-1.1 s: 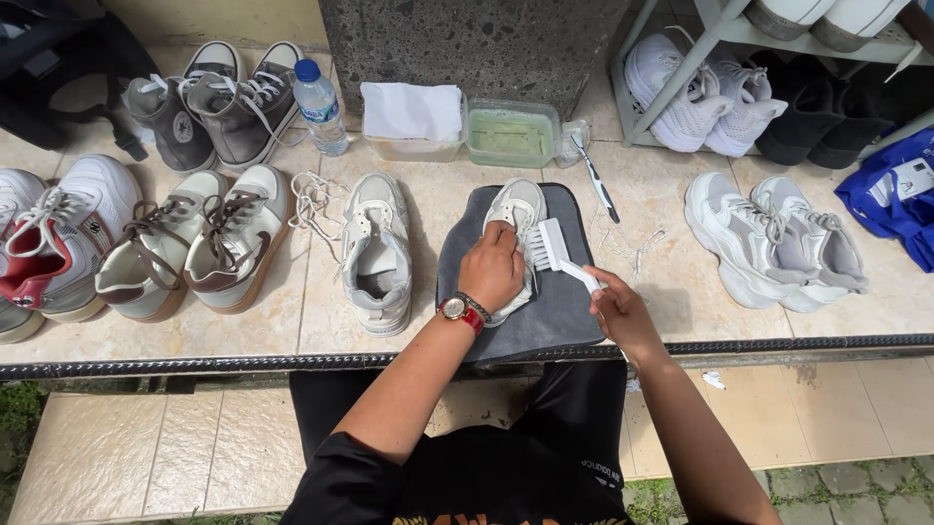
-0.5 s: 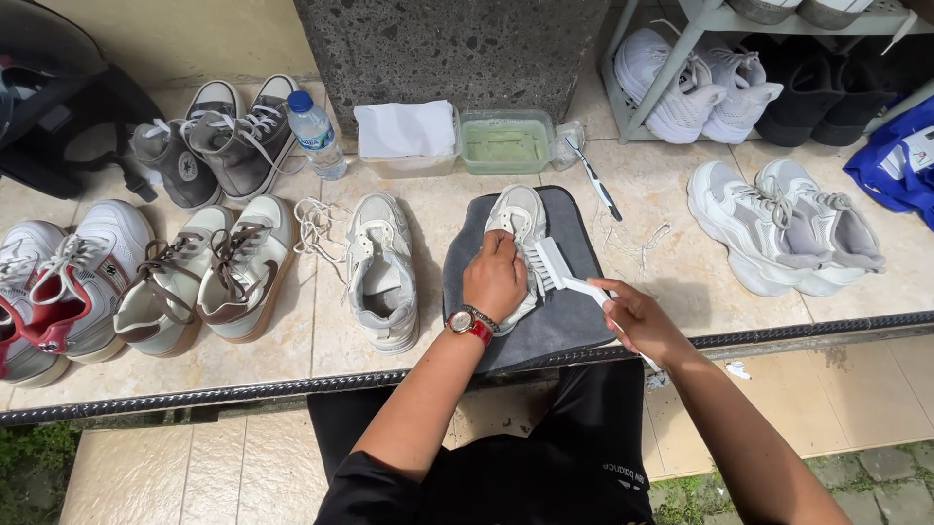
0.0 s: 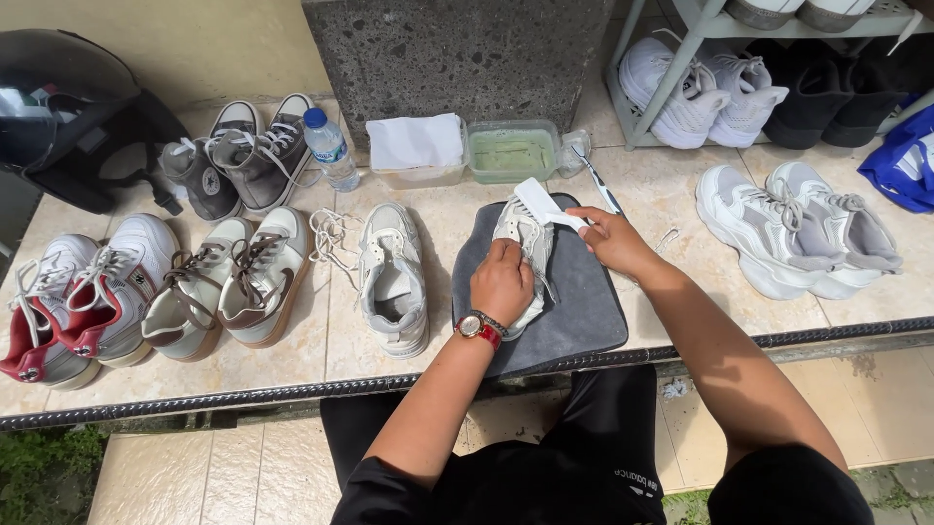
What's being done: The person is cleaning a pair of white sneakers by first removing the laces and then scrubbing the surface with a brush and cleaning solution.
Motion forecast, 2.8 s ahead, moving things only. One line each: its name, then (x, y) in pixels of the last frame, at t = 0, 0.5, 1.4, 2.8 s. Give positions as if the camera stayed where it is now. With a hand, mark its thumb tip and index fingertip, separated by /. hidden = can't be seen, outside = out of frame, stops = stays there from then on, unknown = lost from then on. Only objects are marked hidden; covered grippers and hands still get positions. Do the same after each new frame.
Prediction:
white scrub brush: (552, 211) (561, 188) (533, 217) (547, 204)
right hand: (587, 229)/(570, 213) (603, 202)/(586, 186) (568, 220)/(553, 211) (586, 203)/(573, 195)

